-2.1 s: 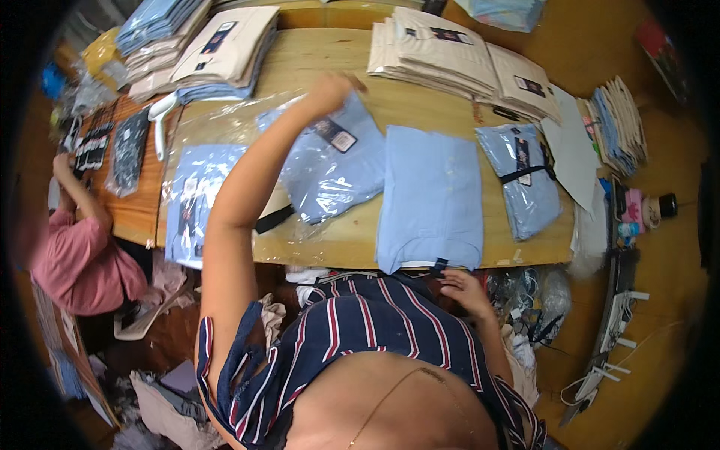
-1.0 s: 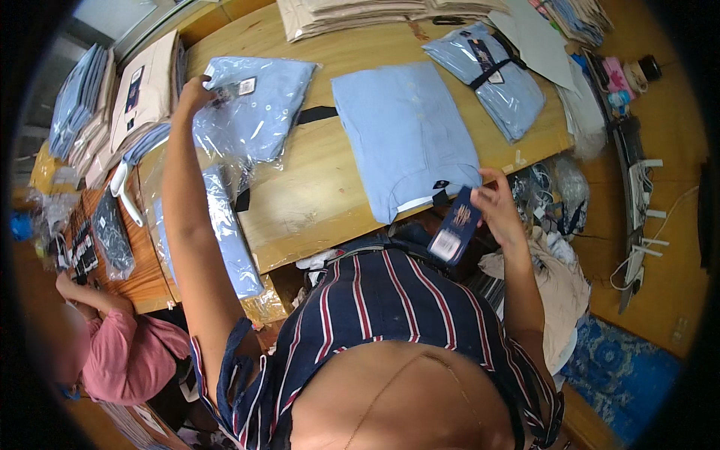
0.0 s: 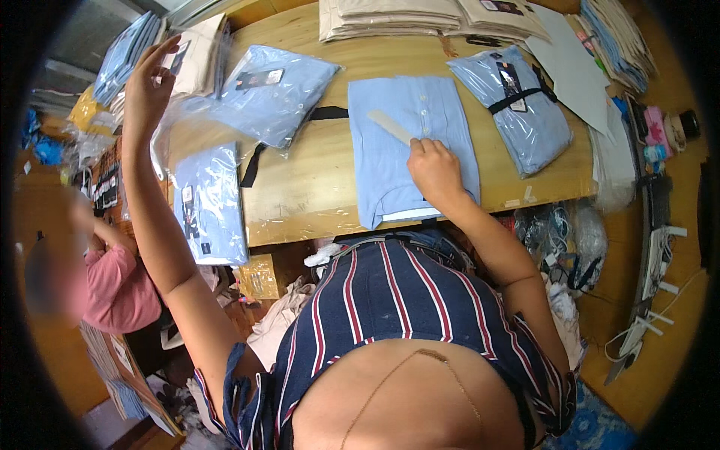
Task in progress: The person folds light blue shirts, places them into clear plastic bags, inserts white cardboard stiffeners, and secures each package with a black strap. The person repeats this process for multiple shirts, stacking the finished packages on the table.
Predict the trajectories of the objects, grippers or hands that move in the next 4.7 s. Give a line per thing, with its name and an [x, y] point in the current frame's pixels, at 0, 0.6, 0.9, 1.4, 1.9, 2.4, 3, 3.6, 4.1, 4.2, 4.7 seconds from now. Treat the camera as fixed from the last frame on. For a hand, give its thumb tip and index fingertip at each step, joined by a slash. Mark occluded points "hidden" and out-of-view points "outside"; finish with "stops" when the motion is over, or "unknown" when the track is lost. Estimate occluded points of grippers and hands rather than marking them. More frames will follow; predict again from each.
folded light blue shirt with hang tag: [412, 148] [412, 148] [412, 148] [412, 148] [412, 148] [412, 148] [412, 148] [407, 173] [392, 119] [397, 113] [425, 142]
clear plastic bag: [197, 107] [203, 93] outside [390, 44] [391, 57] [397, 72] [401, 113] [398, 132] [389, 111] [395, 111] [416, 143]
left hand: [166, 73]/[179, 34] [191, 29]/outside unknown
right hand: [417, 153]/[418, 145] [370, 71]/[364, 81] unknown

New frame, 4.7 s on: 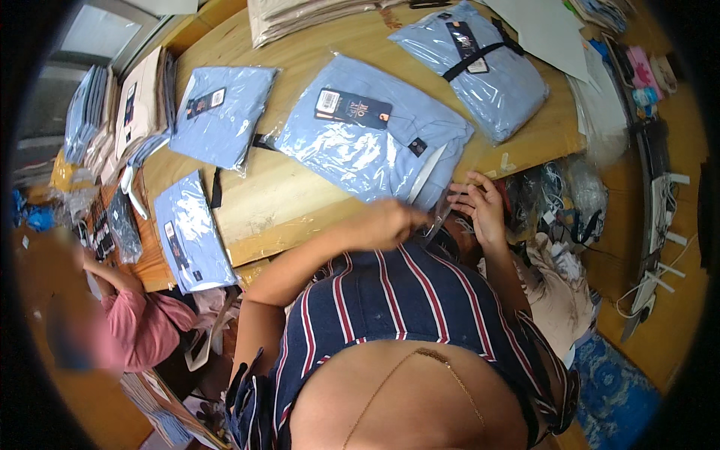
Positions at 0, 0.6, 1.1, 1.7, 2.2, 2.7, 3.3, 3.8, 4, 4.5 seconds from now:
folded light blue shirt with hang tag: [374, 133] [423, 132] [340, 85] [333, 124] [347, 129] [345, 127] [346, 122] [346, 122] [345, 120] [327, 89]
clear plastic bag: [369, 133] [407, 133] [337, 100] [338, 116] [349, 128] [347, 128] [346, 122] [346, 122] [345, 120] [324, 92]
left hand: [404, 227]/[425, 220] [458, 125]/[465, 92] outside [310, 174]/[315, 168] [284, 139]/[296, 148] [293, 143]/[302, 152] [308, 143]/[297, 146] [336, 161]/[312, 132] [334, 181]/[300, 153] [302, 133]/[289, 118]
right hand: [472, 183]/[468, 174] [462, 225]/[464, 204] outside [433, 145]/[424, 138] [427, 106]/[419, 108] [432, 106]/[428, 110] [422, 111]/[432, 105] [406, 150]/[408, 112] [411, 165]/[411, 116] [441, 117]/[422, 96]

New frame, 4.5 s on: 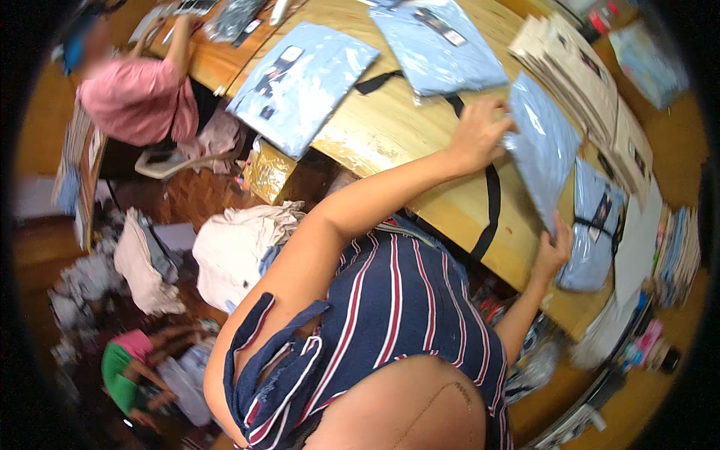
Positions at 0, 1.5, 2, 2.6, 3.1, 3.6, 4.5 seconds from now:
folded light blue shirt with hang tag: [542, 146] [518, 168] [507, 204] [514, 174] [532, 205] stops
clear plastic bag: [542, 146] [523, 175] [510, 207] [495, 35] [500, 303] [514, 385] [539, 359]
left hand: [498, 142]/[511, 128] [516, 101]/[513, 80] [473, 120]/[472, 98] [478, 6]/outside [500, 315]/[563, 244] [495, 361]/[498, 362] [520, 367]/[523, 368]
right hand: [551, 235]/[560, 214] [509, 257]/[510, 243] [525, 303]/[534, 297] [503, 235]/[525, 228] [482, 258]/[515, 241] [497, 385]/[507, 382] [523, 363]/[526, 367]

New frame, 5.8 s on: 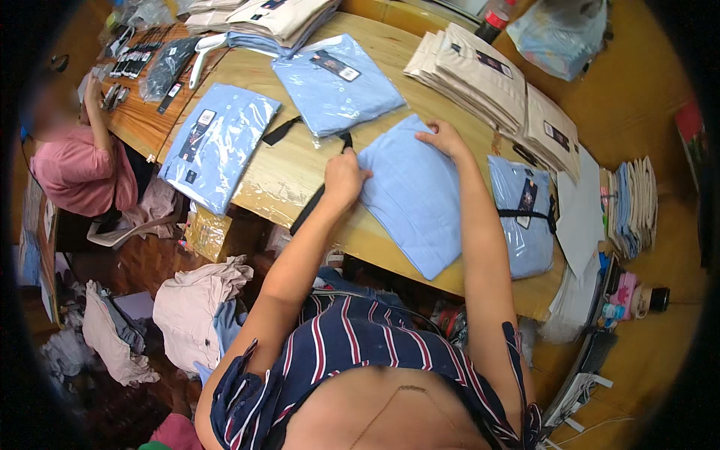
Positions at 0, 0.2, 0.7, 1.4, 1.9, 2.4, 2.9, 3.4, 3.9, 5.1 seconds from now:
folded light blue shirt with hang tag: [414, 193] [410, 196] [415, 193] [411, 190] [409, 178] [401, 172] [390, 189] [389, 189] [388, 186] [397, 187]
left hand: [369, 175]/[351, 162] [365, 174]/[350, 162] [372, 150]/[366, 126] [367, 238]/[378, 214] [348, 166]/[367, 154] [411, 237]/[425, 212] [384, 256]/[388, 217] [383, 244]/[403, 220] [387, 235]/[411, 214] [396, 189]/[413, 176]
right hand: [418, 136]/[431, 121] [407, 139]/[413, 128] [439, 141]/[438, 123] [461, 214]/[464, 197] [435, 250]/[438, 239] [476, 247]/[475, 224] [487, 288]/[480, 278] [438, 235]/[435, 215] [421, 247]/[430, 229] [419, 217]/[418, 196]

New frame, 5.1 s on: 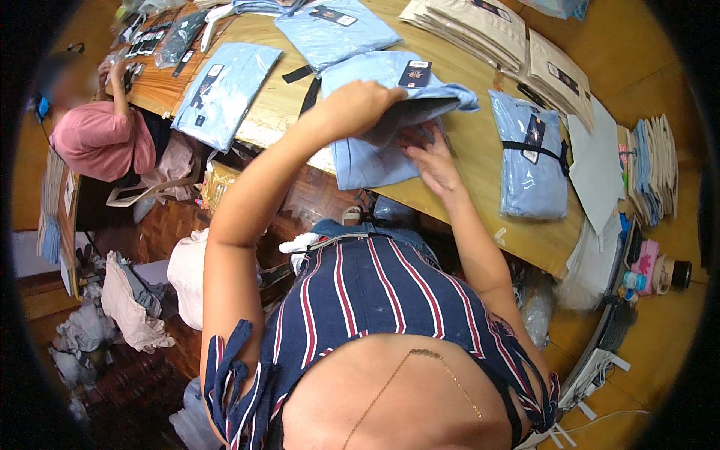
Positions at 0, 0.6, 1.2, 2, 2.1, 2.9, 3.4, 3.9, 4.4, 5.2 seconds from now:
folded light blue shirt with hang tag: [388, 112] [388, 118] [383, 120] [383, 118] [382, 119] [420, 129] [434, 117] stops
white cardboard sheet: [591, 253] [591, 253] [591, 253] [591, 253] [591, 253] [591, 253] [592, 257] [637, 216] [535, 136] [543, 134]
clear plastic bag: hidden hidden hidden hidden hidden [595, 269] [586, 265] [642, 233] [540, 161] [547, 157]
left hand: [382, 108]/[399, 95] [344, 159]/[325, 146] [345, 166]/[329, 160] [349, 166]/[338, 163] [347, 170]/[330, 162] [354, 143]/[351, 113] [431, 160]/[443, 140] [538, 176]/[534, 142] [506, 133]/[522, 115] [535, 204]/[548, 200]
right hand: [413, 143]/[413, 125] [460, 135]/[476, 125] [434, 142]/[443, 129] [437, 147]/[445, 129] [438, 147]/[448, 130] [548, 217]/[549, 211] [607, 264]/[607, 266] [614, 227]/[622, 219] [564, 216]/[568, 208] [544, 215]/[549, 210]

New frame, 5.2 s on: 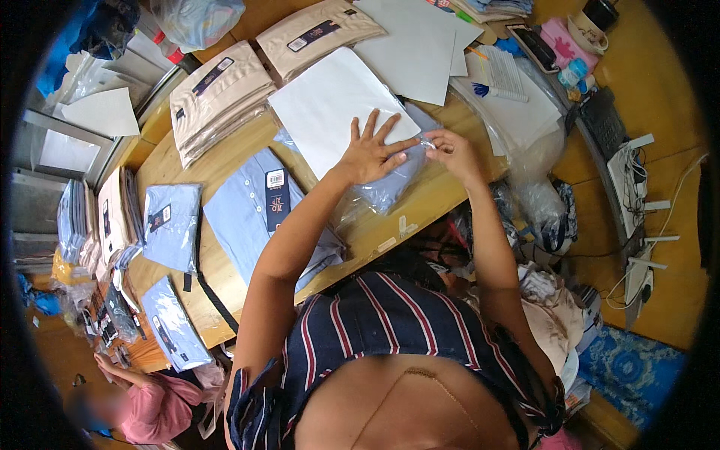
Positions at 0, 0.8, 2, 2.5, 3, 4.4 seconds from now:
white cardboard sheet: [341, 110] [340, 112] hidden [345, 125] hidden [367, 179]
clear plastic bag: [354, 135] [352, 138] [353, 156] [356, 154] [355, 156] [443, 231]
right hand: [427, 154]/[427, 145] [429, 152]/[428, 144] [415, 173]/[407, 152] [423, 171]/[423, 166] [430, 164]/[430, 157] [494, 218]/[489, 213]

